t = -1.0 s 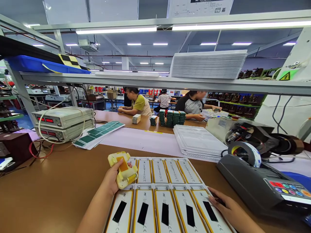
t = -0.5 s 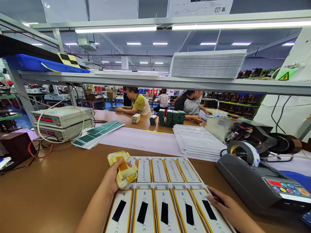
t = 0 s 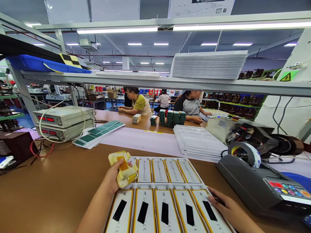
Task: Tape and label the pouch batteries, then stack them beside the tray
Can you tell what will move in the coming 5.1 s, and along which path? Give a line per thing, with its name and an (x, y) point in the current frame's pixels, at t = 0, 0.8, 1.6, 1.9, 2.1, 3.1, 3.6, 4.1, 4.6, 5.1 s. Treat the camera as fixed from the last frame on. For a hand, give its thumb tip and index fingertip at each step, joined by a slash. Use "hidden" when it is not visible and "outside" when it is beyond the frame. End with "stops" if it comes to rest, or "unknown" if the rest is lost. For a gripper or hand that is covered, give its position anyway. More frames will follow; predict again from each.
yellow plastic battery jig: (123, 169) (123, 169) (123, 168) (123, 169) (123, 169) (123, 169) (123, 169) (129, 166) (134, 170) (166, 162)
thin black pry tool: (218, 199) (218, 200) (218, 199) (218, 199) (218, 199) (224, 199) (225, 199) (230, 197) (223, 197) hidden
pouch battery with black tape: (211, 212) (211, 212) (211, 212) (211, 212) (211, 212) (211, 212) (211, 212) (211, 212) (211, 212) (212, 195)
left hand: (125, 160)/(127, 160) (125, 159)/(128, 160) (125, 160)/(128, 160) (125, 159)/(128, 160) (125, 159)/(127, 161) (124, 160)/(128, 161) (125, 160)/(128, 161) (131, 157)/(136, 155) (137, 163)/(140, 162) (166, 153)/(173, 156)
right hand: (208, 196)/(202, 186) (209, 195)/(203, 187) (208, 196)/(202, 187) (208, 196)/(203, 187) (209, 195)/(203, 187) (212, 193)/(210, 196) (212, 195)/(209, 194) (230, 196)/(229, 200) (222, 199)/(222, 204) (209, 186)/(211, 191)

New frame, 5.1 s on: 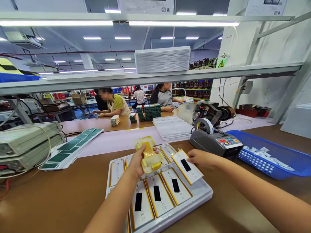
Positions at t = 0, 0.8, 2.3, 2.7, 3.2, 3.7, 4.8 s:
yellow plastic battery jig: (149, 154) (143, 156) (138, 157) (117, 147) (97, 171) (97, 171) (125, 166)
pouch battery with black tape: (187, 166) (144, 150) hidden hidden hidden hidden hidden
white yellow-edged pouch battery: (169, 152) (169, 152) (139, 153) (119, 143) hidden hidden (95, 178)
left hand: (147, 146)/(154, 147) (138, 145)/(146, 144) (140, 150)/(142, 145) (120, 142)/(118, 139) (102, 175)/(97, 168) (104, 168)/(98, 165) (126, 161)/(129, 157)
right hand: (185, 160)/(187, 164) (177, 147)/(176, 147) (170, 154)/(171, 159) (171, 157)/(171, 162) (171, 158)/(172, 164) (173, 158)/(173, 162) (174, 174)/(180, 177)

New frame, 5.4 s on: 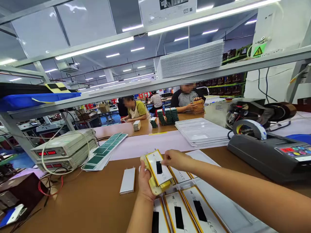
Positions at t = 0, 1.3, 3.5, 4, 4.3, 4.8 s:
yellow plastic battery jig: (156, 177) (151, 173) (131, 180) (150, 183) (151, 191) (148, 180)
pouch battery with black tape: (159, 168) (152, 169) hidden hidden hidden hidden
white yellow-edged pouch battery: hidden (168, 150) hidden (124, 186) stops
pouch battery with black tape: (200, 210) (200, 210) (206, 186) (182, 181) (169, 178) (147, 173)
left hand: (146, 160)/(159, 157) (138, 163)/(151, 157) (137, 178)/(127, 173) (144, 172)/(152, 170) (139, 174)/(156, 168) (134, 169)/(147, 164)
right hand: (164, 159)/(168, 161) (169, 147)/(172, 152) (203, 174)/(209, 183) unknown

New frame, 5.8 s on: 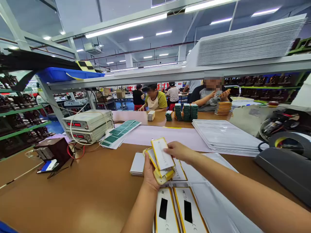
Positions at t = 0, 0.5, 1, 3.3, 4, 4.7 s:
yellow plastic battery jig: (159, 167) (159, 165) (139, 154) (160, 175) (154, 169) (155, 169)
thin black pry tool: (201, 172) (201, 184) (202, 197) (173, 157) (185, 166) (174, 163)
white yellow-edged pouch battery: (162, 153) (160, 160) hidden (133, 166) stops
pouch battery with black tape: (188, 211) (188, 211) (188, 211) (159, 169) (153, 164) hidden
white yellow-edged pouch battery: (179, 170) (179, 170) (179, 170) (179, 170) (176, 168) (155, 161)
left hand: (148, 152)/(161, 149) (150, 154)/(161, 150) (146, 148)/(139, 144) (145, 158)/(161, 156) (143, 154)/(156, 155) (140, 155)/(157, 152)
right hand: (164, 149)/(165, 154) (196, 180)/(197, 186) (203, 187)/(202, 196) (167, 156)/(172, 160) (178, 161)/(182, 168) (174, 164)/(175, 165)

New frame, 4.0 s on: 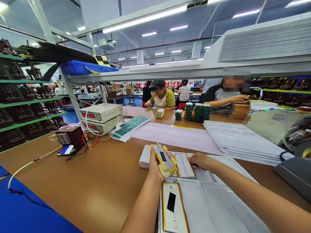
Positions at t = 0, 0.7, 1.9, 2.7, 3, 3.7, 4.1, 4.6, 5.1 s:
yellow plastic battery jig: (163, 162) (165, 162) (150, 148) (153, 141) (175, 164) (147, 155) (148, 157) (162, 163) (159, 162)
thin black pry tool: (194, 164) (185, 159) hidden hidden hidden hidden hidden hidden (235, 184)
white yellow-edged pouch battery: (185, 165) (164, 156) hidden (142, 155) stops
pouch battery with black tape: (173, 205) (173, 205) (201, 187) (199, 187) (189, 155) (147, 149) (148, 152) hidden hidden
white yellow-edged pouch battery: (169, 162) (169, 162) (169, 162) (169, 162) (169, 162) (169, 162) (167, 163) (162, 156) (160, 157)
left hand: (153, 148)/(166, 150) (151, 147)/(167, 147) (155, 148)/(149, 138) (157, 138)/(151, 137) (168, 149)/(181, 150) (135, 144)/(147, 139) (135, 146)/(147, 141) (149, 149)/(162, 146) (156, 153)/(159, 145)
right hand: (187, 159)/(191, 166) (185, 160)/(185, 161) (203, 183)/(208, 189) (203, 184)/(206, 188) (192, 153)/(191, 156) (181, 160)/(180, 160) (169, 157)/(170, 158) (164, 149)/(166, 150) (238, 186)/(235, 189)

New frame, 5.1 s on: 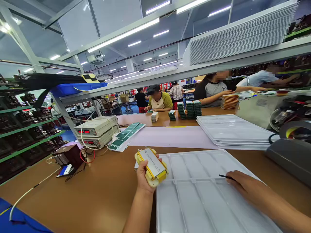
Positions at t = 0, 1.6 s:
yellow plastic battery jig: (152, 168) (123, 149)
thin black pry tool: (226, 177) (241, 170)
white yellow-edged pouch battery: (152, 162) (143, 153)
left hand: (147, 159)/(151, 151) (122, 144)/(123, 142)
right hand: (228, 179)/(228, 182) (248, 172)/(240, 174)

